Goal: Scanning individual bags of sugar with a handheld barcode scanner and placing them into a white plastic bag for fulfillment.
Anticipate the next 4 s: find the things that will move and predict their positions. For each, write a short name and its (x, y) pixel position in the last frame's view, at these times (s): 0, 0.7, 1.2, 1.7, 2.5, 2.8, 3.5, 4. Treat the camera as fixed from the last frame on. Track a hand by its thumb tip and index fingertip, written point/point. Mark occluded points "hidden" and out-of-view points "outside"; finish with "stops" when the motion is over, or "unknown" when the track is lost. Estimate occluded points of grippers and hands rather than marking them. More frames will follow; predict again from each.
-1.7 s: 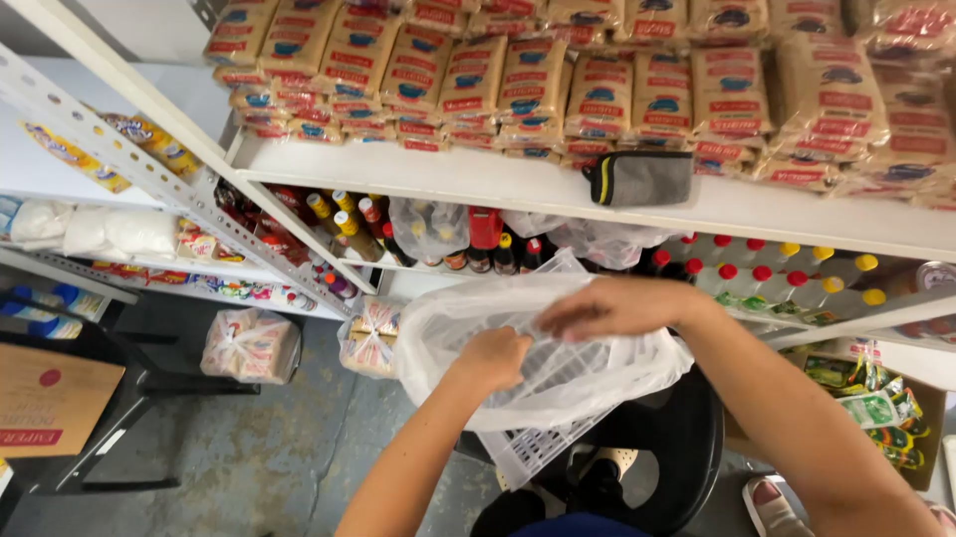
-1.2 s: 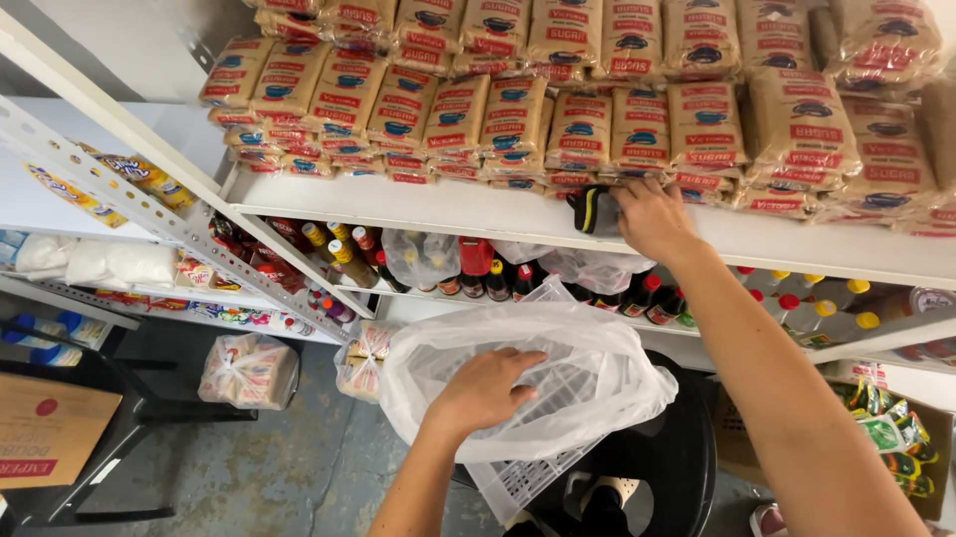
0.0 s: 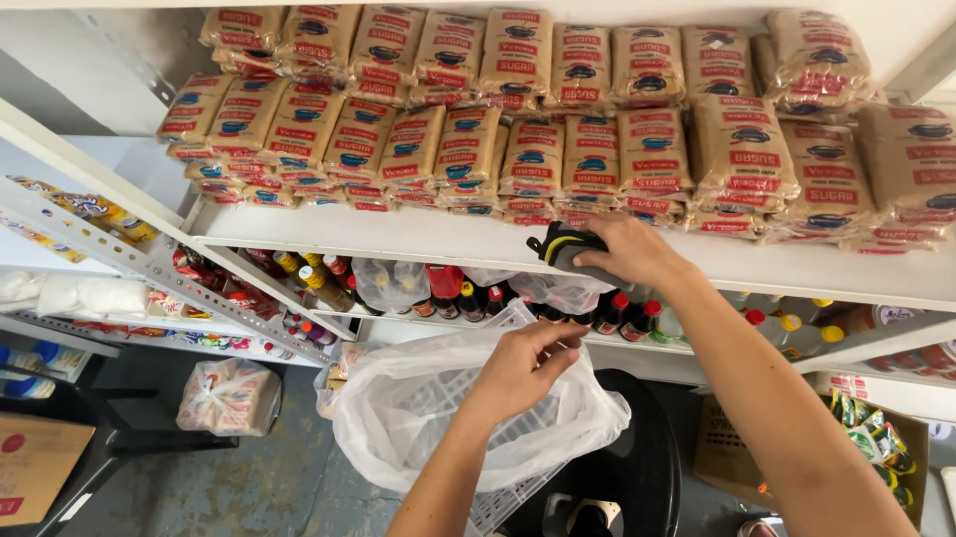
gray cloth with black and yellow trim: (583, 254) (614, 231) (631, 234) (606, 225) (626, 231) (639, 251) (639, 253) (628, 256)
brown sugar packet: (651, 149) (651, 149) (660, 181) (646, 175) (641, 165) (638, 169) (637, 156) (614, 159)
left hand: (577, 354)/(586, 330) (566, 337)/(578, 319) (568, 318)/(582, 308) (595, 291)/(609, 282) (584, 212)/(589, 184) (583, 215)/(649, 174) (599, 206)/(656, 176) (587, 212)/(601, 174)
right hand: (579, 264)/(588, 230) (622, 241)/(616, 210) (641, 257)/(646, 239) (617, 242)/(620, 223) (632, 243)/(625, 211) (642, 275)/(647, 244) (625, 251)/(633, 222) (617, 255)/(621, 229)

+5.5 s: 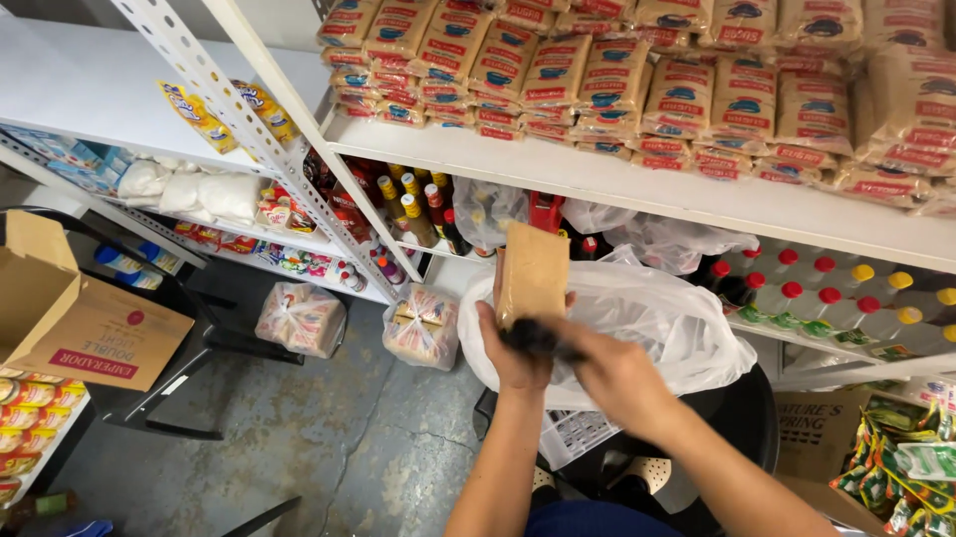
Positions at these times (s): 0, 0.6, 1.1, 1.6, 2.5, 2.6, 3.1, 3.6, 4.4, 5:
gray cloth with black and yellow trim: (541, 339) (637, 291) (621, 304) (560, 382) (570, 271) (589, 258) (740, 288) (725, 328) (724, 341) (724, 331)
brown sugar packet: (533, 276) (587, 296) (550, 313) (568, 312) (580, 346) (576, 345) (583, 349) (610, 320) (641, 335) (641, 329)
left hand: (467, 309)/(506, 260) (484, 279)/(507, 253) (492, 296)/(541, 262) (501, 299)/(557, 259) (565, 356)/(584, 304) (561, 358)/(584, 305) (583, 322)/(595, 310) (608, 286)/(617, 285) (637, 315)/(616, 284) (622, 302)/(627, 283)
right hand: (579, 357)/(557, 307) (620, 299)/(588, 291) (632, 324)/(635, 272) (576, 397)/(562, 350) (579, 261)/(582, 229) (603, 251)/(608, 221) (753, 262)/(723, 248) (740, 304)/(712, 291) stops

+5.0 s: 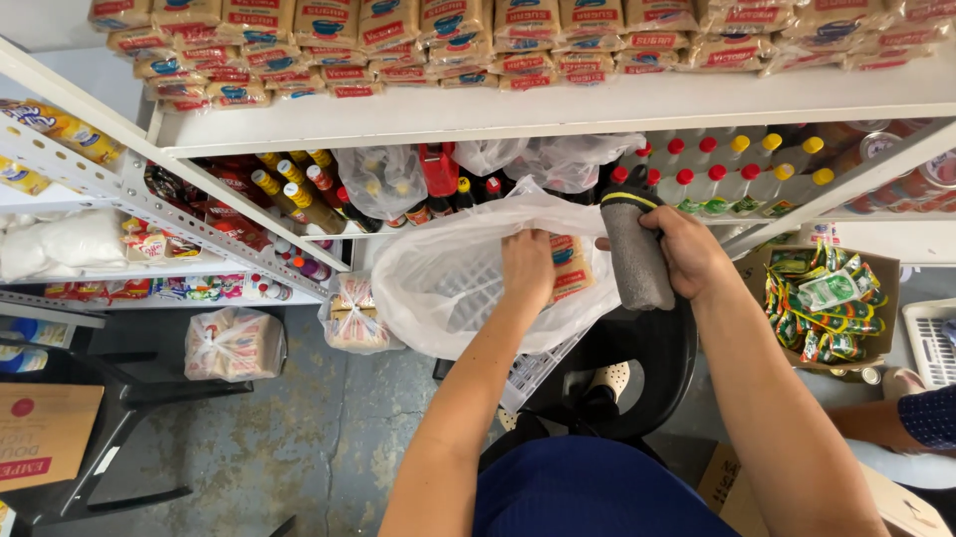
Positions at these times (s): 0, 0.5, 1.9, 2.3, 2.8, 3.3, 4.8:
gray cloth with black and yellow trim: (635, 248) (613, 229) (583, 119) (589, 137) (602, 149) (572, 131) (553, 201)
brown sugar packet: (526, 15) (526, 15) (526, 15) (526, 15) (507, 20) (492, 122) (502, 190)
left hand: (540, 244)/(541, 224) (567, 287)/(572, 226) (516, 95)/(528, 34) (530, 100)/outside (523, 92)/(525, 25) (422, 172)/(468, 129) (462, 175)/(441, 167)
right hand: (645, 217)/(616, 215) (630, 195)/(631, 174) (598, 84)/(590, 82) (604, 98)/(590, 106) (614, 109)/(598, 120) (575, 123)/(585, 85) (536, 188)/(558, 143)

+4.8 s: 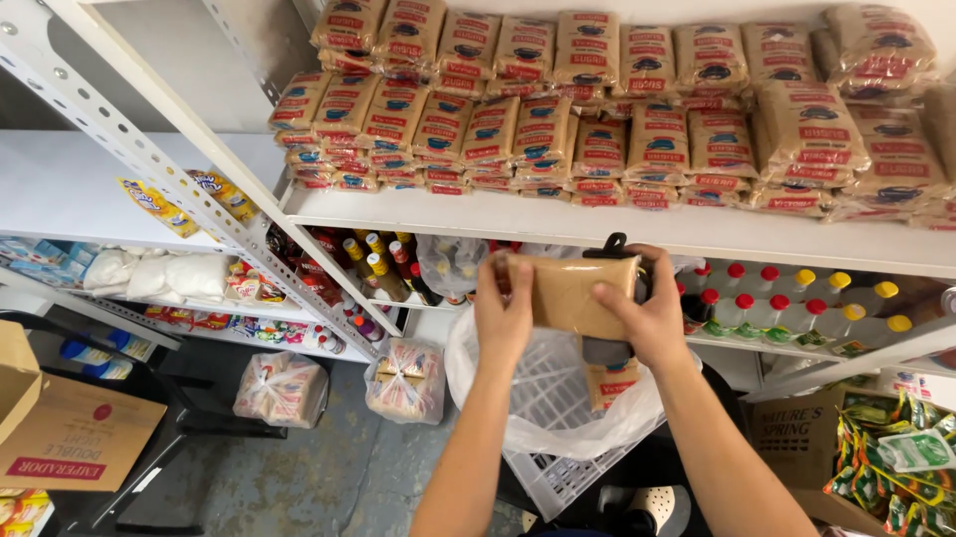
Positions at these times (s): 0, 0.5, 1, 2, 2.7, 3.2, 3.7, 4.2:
gray cloth with black and yellow trim: (611, 306) (537, 397) (544, 327) (636, 321) (643, 338) (632, 344) (625, 346) (624, 340)
brown sugar packet: (571, 294) (533, 313) (559, 359) (541, 386) (556, 356) (561, 362) (549, 365) (563, 370)
left hand: (531, 271)/(512, 261) (473, 307)/(539, 272) (500, 337)/(552, 310) (513, 373)/(542, 359) (564, 361)/(526, 328) (554, 366)/(530, 331) (569, 359)/(548, 322) (580, 367)/(561, 324)
right hand: (597, 292)/(621, 255) (526, 421)/(524, 370) (527, 313)/(548, 291) (620, 270)/(643, 267) (626, 286)/(647, 284) (613, 292)/(633, 288) (605, 294)/(626, 288) (609, 289)/(623, 285)

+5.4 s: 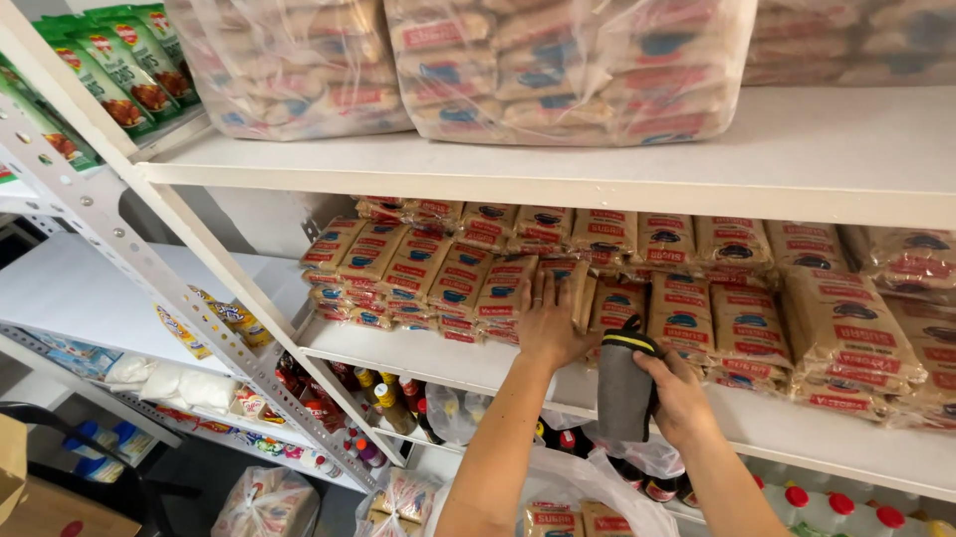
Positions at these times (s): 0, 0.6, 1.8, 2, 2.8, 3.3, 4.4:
gray cloth with black and yellow trim: (626, 385) (648, 395) (586, 472) (646, 433) outside outside (595, 505)
brown sugar packet: (559, 292) (566, 312) outside outside outside outside (496, 524)
left hand: (607, 340)/(562, 274) (572, 348)/(583, 291) outside/(563, 469) outside/(558, 482) (479, 485)/(568, 475) (517, 519)/(581, 498) (495, 492)/(490, 469)
right hand: (641, 354)/(647, 344) (664, 368)/(669, 347) (594, 448)/(604, 422) (649, 409)/(666, 386) outside outside (580, 470)/(596, 453)

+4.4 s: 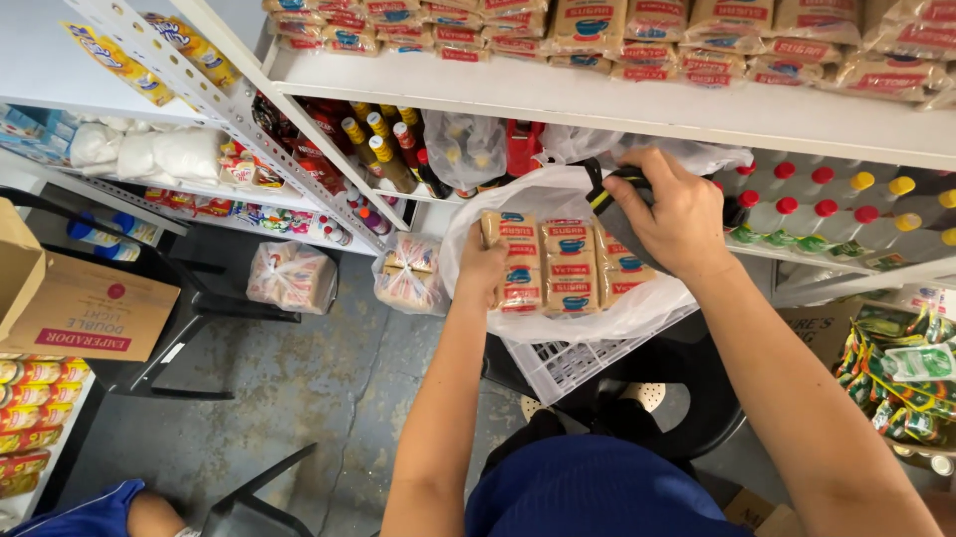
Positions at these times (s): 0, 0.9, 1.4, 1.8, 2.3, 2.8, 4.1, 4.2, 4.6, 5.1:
gray cloth with black and yellow trim: (623, 213) (573, 258) (640, 268) (625, 250) (650, 183) (694, 150) (717, 168) (641, 208) (534, 263) (676, 138)
brown sugar packet: (512, 261) (476, 277) (510, 268) (515, 269) (516, 284) stops
brown sugar packet: (586, 21) (586, 21) (586, 21) (586, 21) (586, 21) (586, 21) (620, 139) (626, 154) (633, 203) (606, 249)
left hand: (507, 240)/(499, 223) (495, 285)/(489, 248) (519, 311)/(504, 247) (521, 285)/(526, 236) (605, 221)/(602, 166) (579, 73)/(583, 82) (581, 171)/(592, 130) (556, 185)/(590, 158) (510, 241)/(581, 194) (570, 269)/(578, 215)
right hand: (610, 182)/(628, 164) (556, 237)/(570, 224) (613, 254)/(623, 225) (604, 235)/(615, 179) (643, 142)/(631, 118) (709, 99)/(702, 81) (740, 138)/(767, 92) (651, 192)/(667, 142) (552, 256)/(555, 220) (691, 117)/(716, 81)

